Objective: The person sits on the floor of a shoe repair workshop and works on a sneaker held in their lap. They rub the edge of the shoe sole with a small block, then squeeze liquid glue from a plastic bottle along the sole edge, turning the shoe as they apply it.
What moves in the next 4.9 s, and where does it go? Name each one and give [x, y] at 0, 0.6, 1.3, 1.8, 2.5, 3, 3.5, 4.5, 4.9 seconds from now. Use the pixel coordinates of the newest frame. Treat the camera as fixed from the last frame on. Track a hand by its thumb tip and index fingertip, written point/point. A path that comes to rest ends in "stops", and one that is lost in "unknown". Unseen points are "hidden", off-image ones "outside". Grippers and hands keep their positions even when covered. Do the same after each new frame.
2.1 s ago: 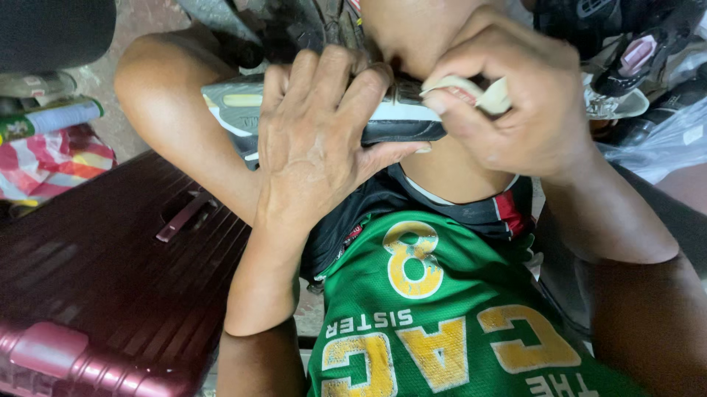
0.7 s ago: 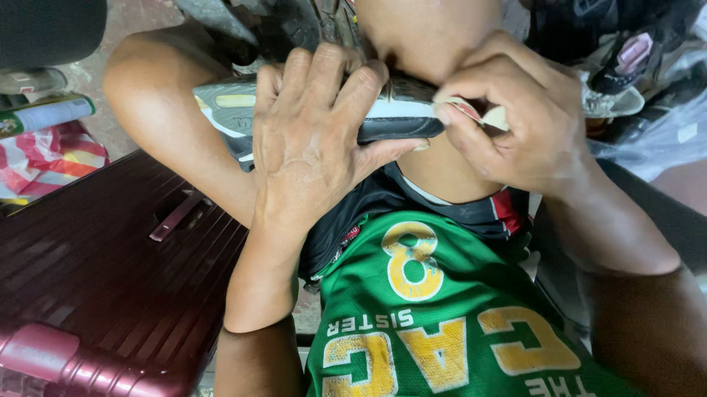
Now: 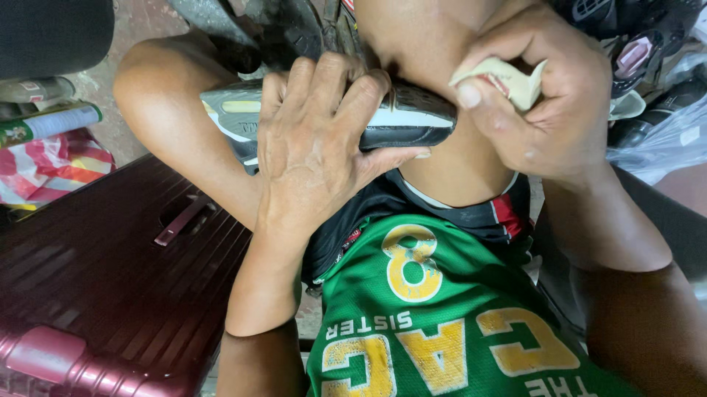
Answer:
black and white Nike sneaker: [331, 118] [300, 99] [294, 105] [261, 109] [189, 90] [118, 115] [250, 161] [183, 125] [217, 104]
small folded sandpaper block: [503, 82] [418, 69] [487, 85] [356, 70] [482, 55] hidden hidden hidden hidden
left hand: [427, 154]/[381, 85] [396, 133]/[346, 69] [392, 148]/[330, 51] [347, 149]/[280, 69] [261, 135]/[161, 44] [158, 156]/[35, 58] [160, 125]/[156, 107] [64, 64]/[4, 14] [115, 53]/[108, 28]
right hand: [460, 90]/[467, 81] [391, 78]/[401, 70] [452, 95]/[458, 83] [328, 90]/[332, 67] [461, 46]/[496, 16] [176, 180]/outside [271, 120]/[269, 85] [234, 101]/[237, 80] [197, 59]/[206, 61]

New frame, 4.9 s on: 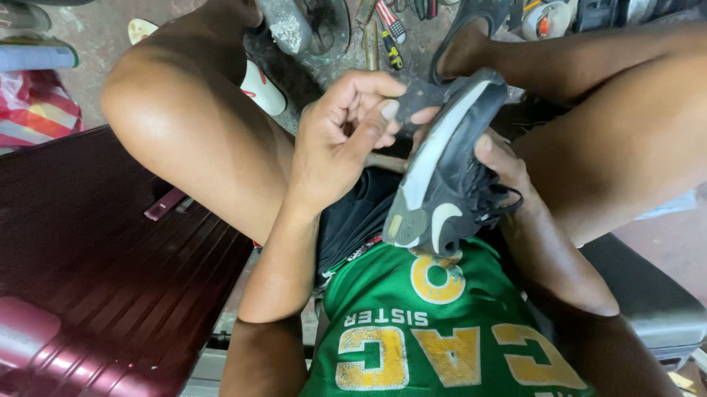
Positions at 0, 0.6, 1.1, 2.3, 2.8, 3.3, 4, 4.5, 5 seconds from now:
black and white Nike sneaker: [451, 168] [472, 160] [452, 160] [493, 137] [479, 118] [477, 152] [414, 148] [352, 96] [430, 46]
left hand: [394, 110]/[397, 89] [436, 151]/[438, 123] [416, 152]/[418, 132] [459, 162]/[439, 82] [450, 159]/[438, 101] [437, 182]/[433, 121] [374, 158]/[368, 101] [347, 133]/[309, 64] [419, 99]/[365, 15]
right hand: [486, 143]/[424, 120] [519, 116]/[456, 103] [489, 120]/[443, 112] [542, 114]/[468, 71] [588, 97]/[496, 64] [483, 195]/[499, 127] [423, 207]/[441, 136] [415, 177]/[450, 87] [674, 35]/outside

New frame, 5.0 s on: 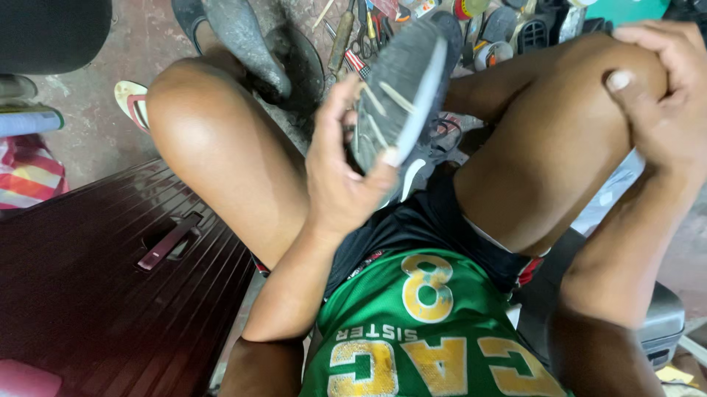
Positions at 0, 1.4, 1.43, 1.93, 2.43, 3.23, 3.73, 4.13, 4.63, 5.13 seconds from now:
black and white Nike sneaker: [403, 108] [476, 76] [472, 77] [432, 114] [444, 90] [476, 37] outside outside outside outside
left hand: [399, 152]/[345, 85] [449, 81]/[426, 37] [446, 85]/[424, 39] [391, 116]/[378, 64] [395, 86]/[391, 49] [441, 14]/outside outside outside outside outside
right hand: [603, 82]/[621, 41] [702, 7]/outside [703, 9]/outside [677, 71]/[699, 23] outside outside unknown

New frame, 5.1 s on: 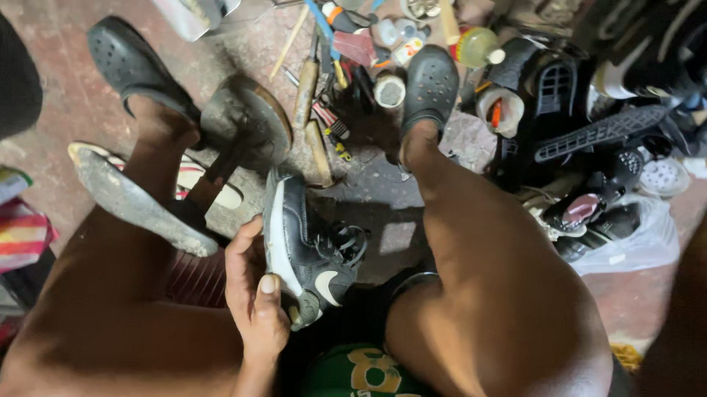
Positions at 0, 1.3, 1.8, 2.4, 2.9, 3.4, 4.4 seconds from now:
black and white Nike sneaker: [304, 248] [308, 242] [307, 245] [293, 334] outside outside outside
translucent plastic glue bottle: [386, 32] hidden hidden [450, 79] outside [302, 390] [256, 383]
left hand: [271, 276]/[258, 221] [283, 267]/[268, 220] [284, 272]/[268, 226] [261, 377]/[254, 304] outside outside outside

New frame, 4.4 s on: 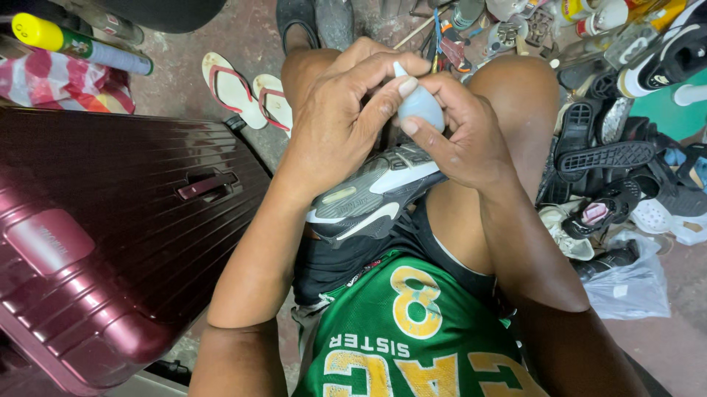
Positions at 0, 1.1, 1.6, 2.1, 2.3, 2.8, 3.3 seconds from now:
black and white Nike sneaker: [373, 198] [373, 198] [396, 187] [405, 185] [423, 183] [427, 124] [400, 143]
translucent plastic glue bottle: [419, 105] [416, 105] [463, 82] [508, 97] hidden hidden hidden
left hand: [402, 83]/[416, 64] [377, 89]/[375, 78] [410, 226]/[384, 143] [400, 214]/[383, 169] [406, 204]/[386, 173] [438, 118]/[427, 113] [414, 125]/[384, 128]
right hand: [407, 122]/[410, 99] [400, 120]/[409, 89] [446, 95]/[452, 78] [503, 94]/[495, 85] [609, 99]/[594, 86] [657, 105]/[644, 87] [654, 98]/[648, 80]

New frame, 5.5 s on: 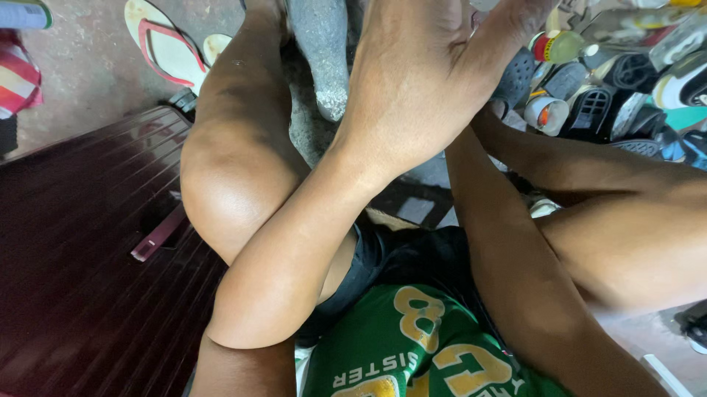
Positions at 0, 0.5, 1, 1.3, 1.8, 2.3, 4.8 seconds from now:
translucent plastic glue bottle: hidden hidden [476, 33] [516, 40] [587, 31] [589, 51] [570, 136]
dark green-handled scissors: hidden hidden [564, 74] outside outside outside hidden
right hand: [419, 42]/[417, 39] [444, 56]/[434, 55] [595, 91]/[558, 68] outside/[668, 167] outside [690, 160]/[676, 133] unknown

